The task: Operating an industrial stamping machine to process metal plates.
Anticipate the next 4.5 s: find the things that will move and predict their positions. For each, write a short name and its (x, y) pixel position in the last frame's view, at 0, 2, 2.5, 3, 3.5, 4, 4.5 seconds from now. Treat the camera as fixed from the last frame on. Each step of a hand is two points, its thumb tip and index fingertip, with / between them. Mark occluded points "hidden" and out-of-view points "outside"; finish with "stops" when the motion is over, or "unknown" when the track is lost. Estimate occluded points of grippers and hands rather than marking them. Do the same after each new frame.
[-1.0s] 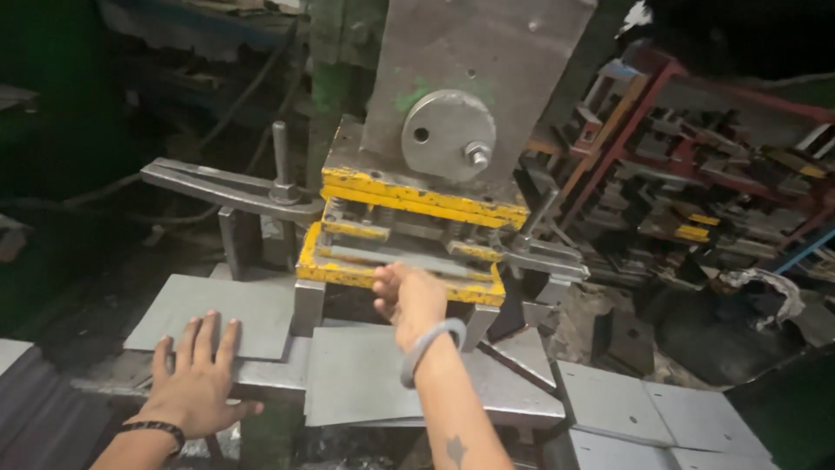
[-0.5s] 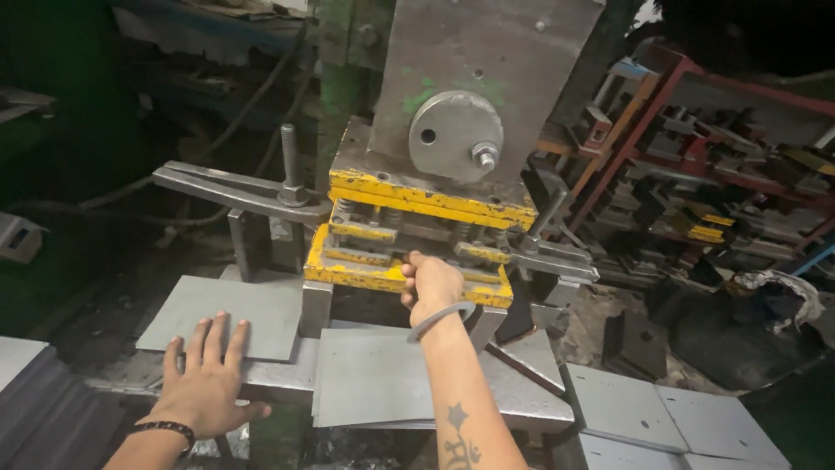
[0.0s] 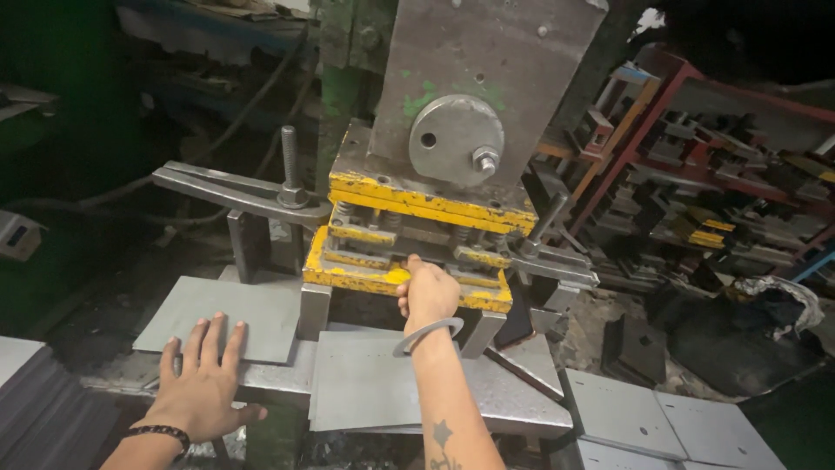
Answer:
grey metal plate: (412, 261) (384, 377) stops
grey metal plate: (222, 320) (226, 318) (291, 403) (403, 272) (411, 258) stops
left hand: (261, 414)/(236, 322) (209, 330)/(214, 305) (281, 326)/(274, 342) (267, 396)/(221, 324) (267, 403)/(222, 327) stops

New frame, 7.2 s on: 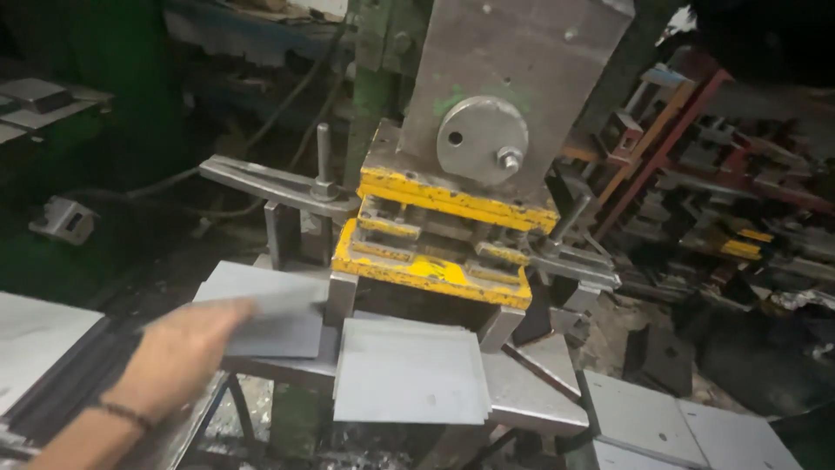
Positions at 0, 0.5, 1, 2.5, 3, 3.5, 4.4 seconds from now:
grey metal plate: (254, 308) (245, 321) (273, 346) (432, 257) (435, 258) (438, 263) (402, 372)
grey metal plate: hidden hidden hidden (251, 317) (251, 317) (251, 317) (261, 291)
left hand: (219, 328)/(247, 306) (240, 370)/(268, 329) (266, 282)/(280, 294) unknown

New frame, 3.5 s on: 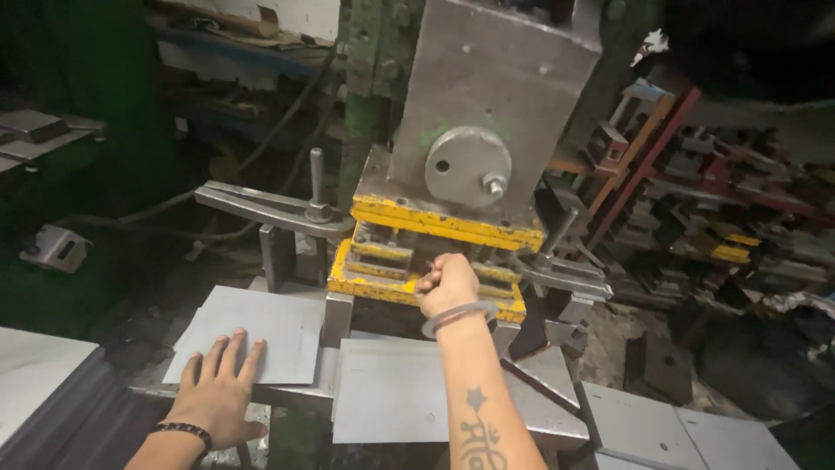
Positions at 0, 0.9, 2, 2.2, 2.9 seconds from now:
grey metal plate: (428, 270) (396, 380) stops
grey metal plate: (248, 336) (254, 304) (424, 266) stops
left hand: (263, 435)/(258, 339) (216, 349)/(258, 297) (280, 439)/(265, 334) stops
right hand: (439, 261)/(441, 261) (361, 411)/(346, 412) (419, 271)/(415, 273) (422, 263)/(418, 265) (427, 263)/(420, 273)

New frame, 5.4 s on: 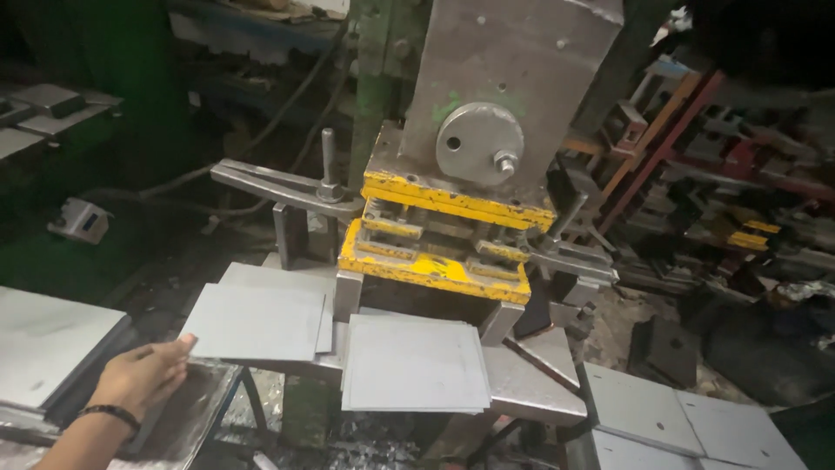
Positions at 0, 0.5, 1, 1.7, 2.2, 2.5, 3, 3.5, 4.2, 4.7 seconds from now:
grey metal plate: (254, 322) (219, 333) (412, 329) (435, 268) (434, 266) (433, 265) (439, 271) (438, 264) (415, 380) (407, 378)
grey metal plate: hidden hidden (251, 338) (251, 338) (253, 340) (247, 342) (230, 340) (210, 352) (272, 327) (432, 284)
left hand: (190, 341)/(186, 357) (148, 355)/(158, 366) (319, 326)/(336, 331) (301, 318)/(313, 315) (209, 343)/(191, 335) (191, 364)/(171, 391) (161, 368)/(161, 380) (127, 383)/(130, 398) (182, 360)/(197, 360) (361, 296)/(371, 298)

